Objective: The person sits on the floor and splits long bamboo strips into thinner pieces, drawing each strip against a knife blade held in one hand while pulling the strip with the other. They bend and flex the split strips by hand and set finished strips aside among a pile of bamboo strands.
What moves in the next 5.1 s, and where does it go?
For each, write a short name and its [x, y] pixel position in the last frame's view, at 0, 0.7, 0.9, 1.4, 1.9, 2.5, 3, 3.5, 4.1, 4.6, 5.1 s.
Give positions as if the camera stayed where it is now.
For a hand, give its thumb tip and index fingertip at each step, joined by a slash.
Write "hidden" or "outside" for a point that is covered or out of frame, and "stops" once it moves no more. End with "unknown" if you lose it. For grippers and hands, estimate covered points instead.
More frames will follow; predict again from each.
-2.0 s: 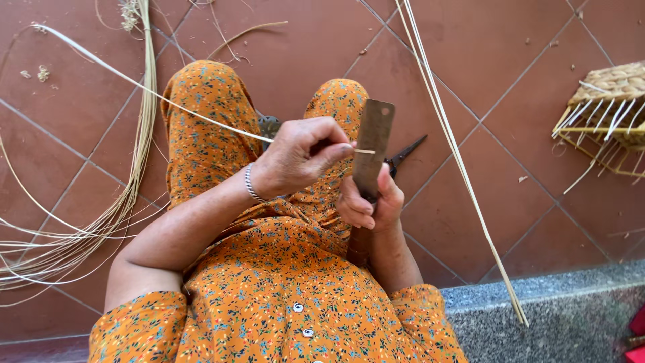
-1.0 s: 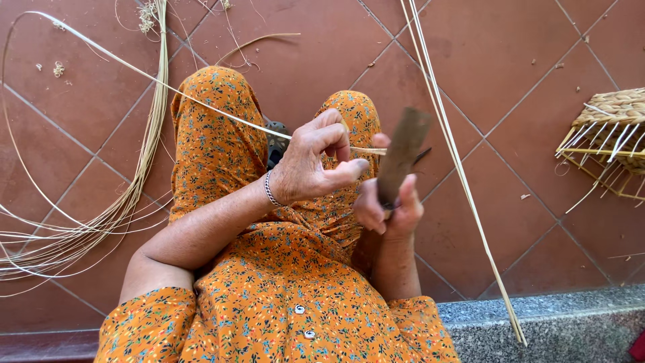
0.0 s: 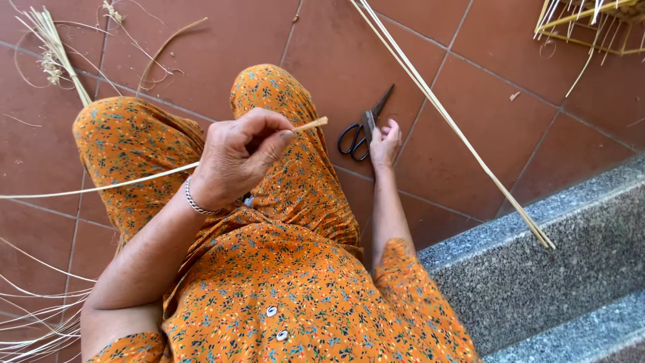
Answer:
split bamboo strip: [81, 191] [59, 171] [33, 172] outside outside outside [4, 145] outside outside [19, 151] [65, 113]
left hand: [289, 133]/[286, 129] [276, 147]/[283, 143] [267, 146]/[269, 140] [215, 347]/[212, 334] outside/[200, 356] [158, 311]/[146, 295] [159, 225]/[157, 213] [143, 185]/[125, 176] [125, 136]/[122, 132] [121, 112]/[122, 105] [97, 101]/[101, 95]
right hand: [368, 113]/[391, 100] [324, 136]/[308, 129] [304, 125]/[291, 128] outside outside [247, 133]/[257, 149] [239, 34]/[243, 45] [146, 170]/[121, 113] [203, 29]/[194, 47] outside outside

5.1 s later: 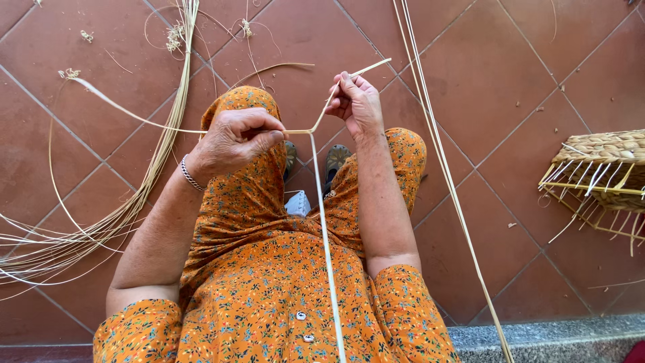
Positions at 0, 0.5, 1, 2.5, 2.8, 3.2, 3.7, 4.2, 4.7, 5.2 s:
split bamboo strip: [242, 131] [273, 120] [269, 103] [260, 338] [277, 346] [341, 291] [332, 205] [307, 168] [293, 151] [284, 133]
left hand: [280, 139]/[284, 136] [272, 127]/[272, 126] [262, 111]/[266, 107] [223, 349]/[229, 318] [239, 338]/[259, 307] [326, 287]/[334, 274] [325, 217]/[328, 210] [303, 180]/[305, 178] [284, 161]/[284, 161] [278, 142]/[276, 137]
right hand: [342, 66]/[335, 74] [337, 59]/[332, 70] [361, 65]/[329, 64] outside outside [397, 183]/[381, 195] [367, 95]/[359, 103] [363, 64]/[360, 72] [344, 59]/[341, 67] [311, 120]/[291, 115]

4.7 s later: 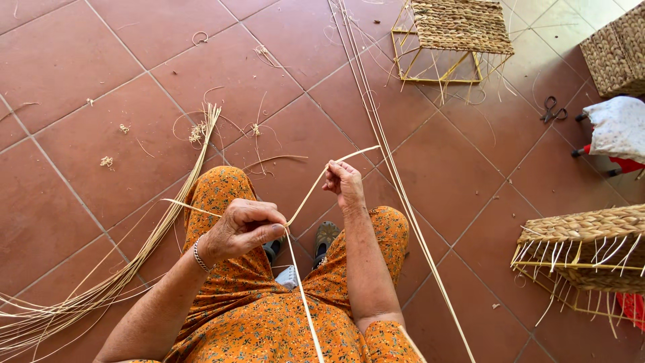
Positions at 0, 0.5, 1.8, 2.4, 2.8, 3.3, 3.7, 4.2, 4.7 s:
split bamboo strip: [286, 226] [281, 207] [267, 187] [266, 173] [292, 176] [313, 311] [272, 361] [293, 304] [296, 255]
left hand: [280, 230]/[280, 230] [276, 214]/[275, 211] [265, 193]/[266, 191] [256, 175]/[262, 176] [286, 182]/[288, 176] [285, 300]/[287, 294] outside [286, 305]/[284, 281] [281, 246]/[282, 236]
right hand: [331, 157]/[329, 163] [304, 197]/[288, 193] [302, 157]/[298, 162] [310, 151]/[293, 154] [306, 173]/[297, 173] [339, 290]/[334, 296] outside [319, 213]/[317, 221] [329, 179]/[326, 184]

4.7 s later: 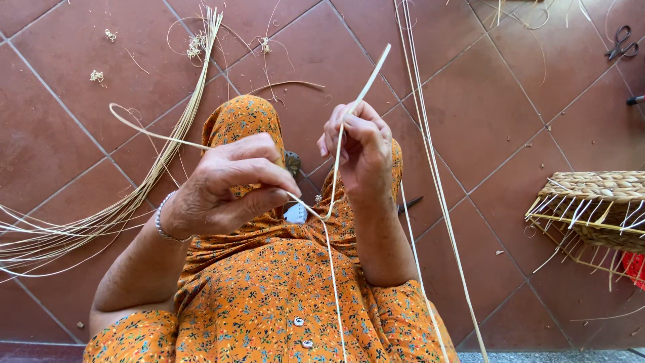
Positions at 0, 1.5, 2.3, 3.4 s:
split bamboo strip: [307, 208] [283, 146] [297, 129] [287, 115]
left hand: [292, 200]/[293, 190] [274, 151]/[267, 138] [284, 137]/[284, 132] [285, 118]/[289, 115]
right hand: [350, 121]/[346, 127] [301, 144]/[293, 142] [319, 99]/[312, 105] [347, 68]/[343, 71]

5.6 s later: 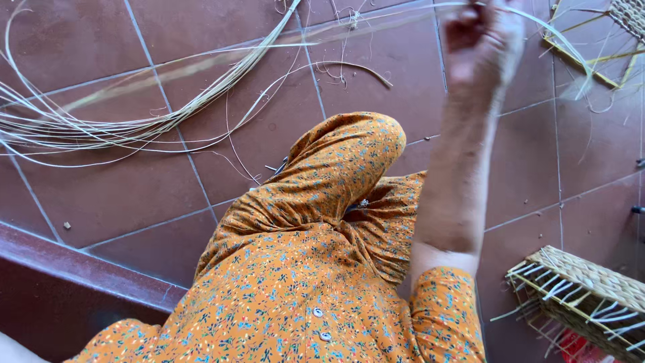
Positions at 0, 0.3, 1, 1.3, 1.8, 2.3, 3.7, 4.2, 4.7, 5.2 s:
wooden-handled knife: hidden hidden hidden hidden hidden hidden [429, 295] [429, 295] [375, 271] [384, 268]
split bamboo strip: [262, 48] [207, 145] [277, 106] [284, 124] [225, 129] [191, 78] [271, 30] stops
long thick bamboo strip: [467, 139] [467, 139] [467, 139] [467, 139] [467, 139] [467, 139] [447, 246] [401, 187] [372, 85] [386, 83]
right hand: outside [323, 31]/[328, 20] [265, 66]/[276, 65] [290, 83]/[298, 77] [360, 169]/[356, 159] [435, 256]/[431, 246] [452, 269]/[448, 259] [448, 254]/[446, 240] [389, 259]/[401, 268] [394, 256]/[397, 264]

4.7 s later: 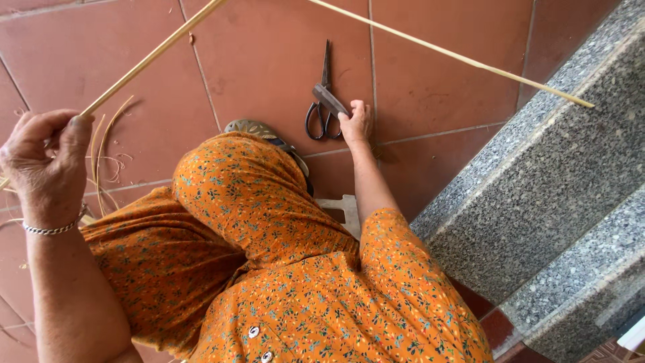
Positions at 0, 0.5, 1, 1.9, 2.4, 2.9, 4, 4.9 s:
wooden-handled knife: [348, 119] [345, 107] [368, 99] [210, 325] [229, 305] [247, 299] [238, 310] [207, 297]
long thick bamboo strip: [86, 113] [72, 97] [20, 147] [160, 229] [170, 261] [159, 236] [140, 256] [140, 316]
left hand: [86, 118]/[80, 118] [58, 115]/[53, 112] outside [150, 305]/[145, 299] [154, 327]/[148, 322] [123, 351]/[123, 345] [118, 327]/[122, 319] [154, 280]/[155, 265]
right hand: [334, 99]/[350, 82] [328, 95]/[342, 89] [367, 60]/[366, 64] [182, 322]/[157, 290] [203, 298]/[181, 262] [215, 285]/[190, 237] [210, 300]/[182, 249] [179, 290]/[162, 260]

